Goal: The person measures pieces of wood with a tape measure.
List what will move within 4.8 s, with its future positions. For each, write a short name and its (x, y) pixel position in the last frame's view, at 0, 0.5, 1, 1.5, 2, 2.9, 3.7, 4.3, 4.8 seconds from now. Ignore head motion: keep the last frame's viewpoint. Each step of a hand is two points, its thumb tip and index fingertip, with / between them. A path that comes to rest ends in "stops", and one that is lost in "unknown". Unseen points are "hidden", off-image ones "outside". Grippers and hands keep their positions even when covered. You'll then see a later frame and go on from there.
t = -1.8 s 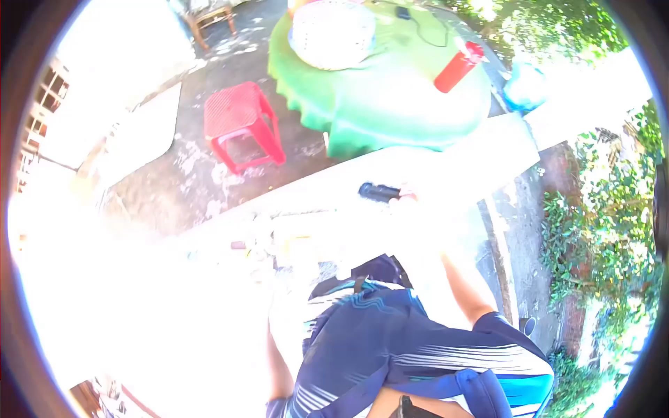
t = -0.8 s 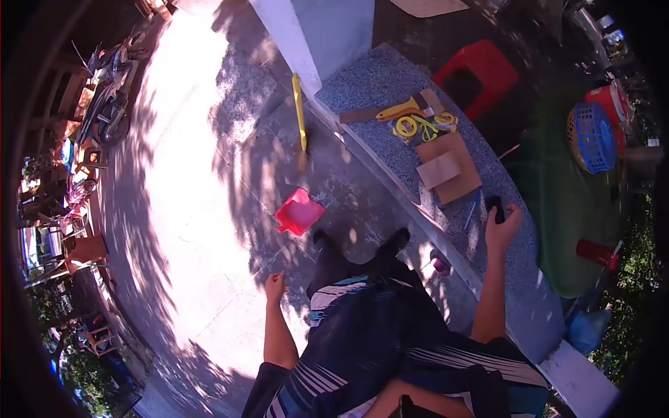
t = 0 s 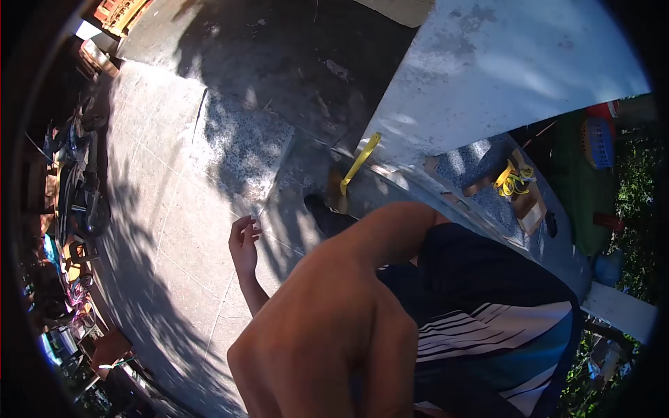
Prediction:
long machete-like knife: hidden hidden hidden hidden hidden (617, 175) (617, 175) (617, 172) (625, 125)
left hand: (248, 227)/(249, 218) (202, 131)/(207, 131) (180, 52)/(181, 58) outside outside (530, 9)/(526, 11) (610, 74)/(607, 75) (617, 110)/(615, 109) (626, 142)/(623, 143)

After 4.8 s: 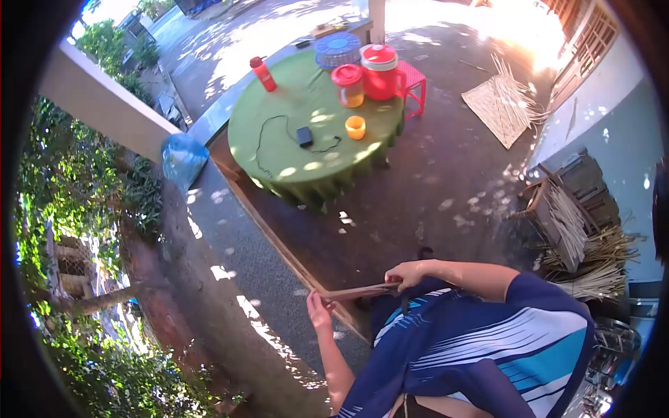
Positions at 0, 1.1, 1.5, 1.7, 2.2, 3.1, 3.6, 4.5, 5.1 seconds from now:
long machete-like knife: (358, 293) (474, 68) (453, 29) (437, 13) (393, 6) (348, 20) (349, 21) (349, 21) hidden
left hand: (315, 295)/(317, 290) (449, 60)/(448, 65) (427, 30)/(428, 34) (419, 26)/(417, 28) (392, 25)/(391, 27) (438, 38)/(438, 41) (493, 96)/(493, 95) (434, 188)/(430, 192) (316, 175)/(322, 186)
right hand: (401, 292)/(390, 285) (496, 87)/(493, 90) (473, 41)/(470, 42) (454, 21)/(452, 22) (399, 13)/(400, 16) (353, 28)/(357, 29) (395, 55)/(397, 58) (393, 80)/(393, 93) (394, 118)/(390, 126)

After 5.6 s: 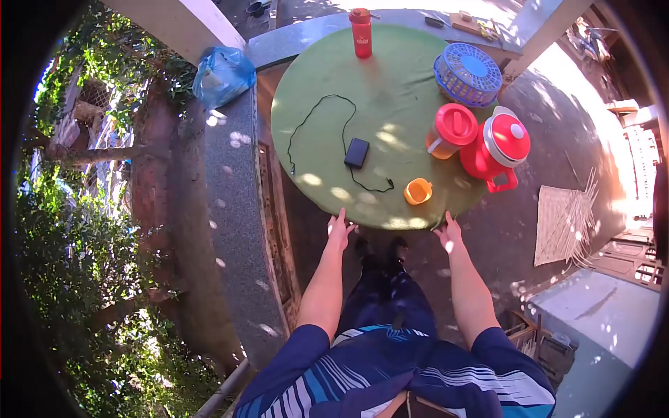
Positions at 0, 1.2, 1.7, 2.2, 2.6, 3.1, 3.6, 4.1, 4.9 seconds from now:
round table with green cloth: (382, 125) (373, 144) (365, 158) (357, 175) (352, 189) (347, 207) (347, 209) (333, 205) (333, 205)
left hand: (342, 208)/(342, 207) (330, 242)/(332, 240) (321, 259)/(322, 255) (309, 285)/(312, 278) (306, 303)/(307, 296) (298, 319)/(300, 312) (298, 322)/(300, 314) (310, 335)/(311, 335) (502, 221)/(490, 227)
right hand: (447, 211)/(443, 209) (434, 242)/(431, 239) (425, 260)/(422, 257) (412, 284)/(410, 280) (406, 303)/(403, 298) (394, 323)/(392, 317) (392, 327)/(390, 321) (460, 320)/(457, 319) (578, 221)/(574, 223)

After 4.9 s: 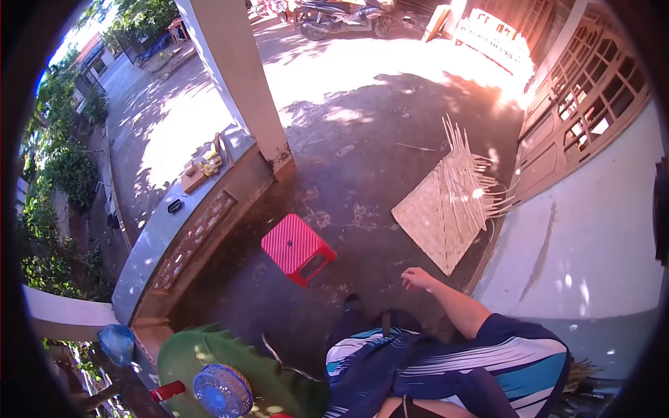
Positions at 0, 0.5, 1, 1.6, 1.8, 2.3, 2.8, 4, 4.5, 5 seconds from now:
left hand: (292, 367)/(295, 370) (296, 230)/(294, 234) (303, 82)/(301, 85) (300, 10)/(301, 12) (285, 11)/(285, 14) outside (256, 16)/(254, 20) outside outside outside/(313, 2)
right hand: (402, 274)/(401, 277) (412, 169)/(412, 174) (350, 51)/(348, 55) (337, 5)/(334, 8) outside (303, 5)/(303, 5) outside outside outside outside

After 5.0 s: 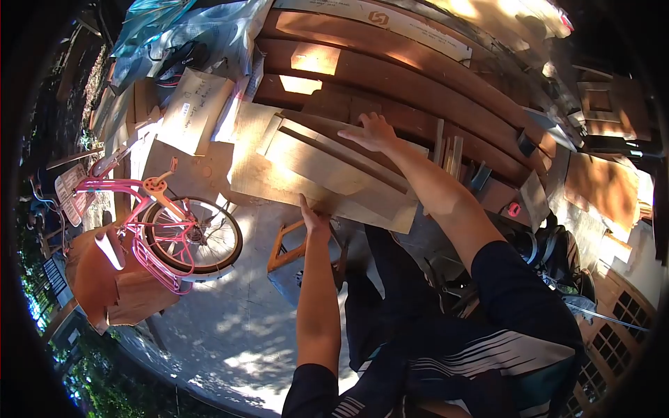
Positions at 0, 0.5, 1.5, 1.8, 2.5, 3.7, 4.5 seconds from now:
stack of plywood boards: (326, 165) (327, 171) (300, 367) (293, 404) outside outside outside
left hand: (296, 193)/(314, 193) (281, 199)/(299, 200) (297, 395)/(297, 376) outside/(309, 408) outside outside outside
right hand: (342, 136)/(364, 119) (372, 141)/(392, 144) (302, 355)/(325, 336) (273, 405)/(280, 390) outside outside outside

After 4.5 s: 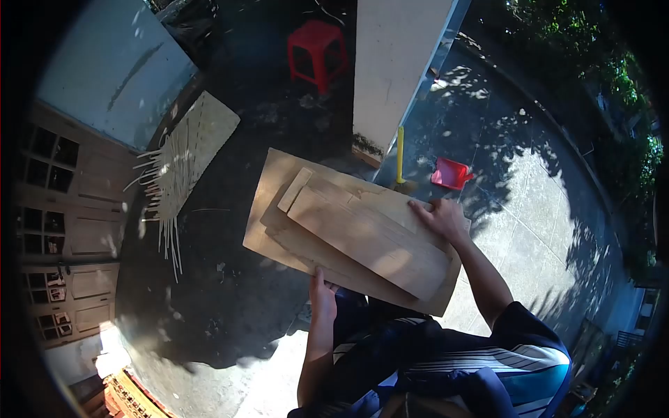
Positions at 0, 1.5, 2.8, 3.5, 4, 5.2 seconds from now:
stack of plywood boards: (355, 232) outside (347, 9) (316, 37) (316, 39) hidden
left hand: (317, 267)/(320, 260) outside/(277, 7) (321, 3)/(322, 11) (294, 35)/(293, 47) (293, 41)/(293, 52) (317, 108)/(313, 110)
right hand: (414, 204)/(431, 211) outside/(340, 9) (369, 10)/(371, 22) (340, 31)/(345, 42) (339, 32)/(345, 42) (272, 183)/(270, 188)

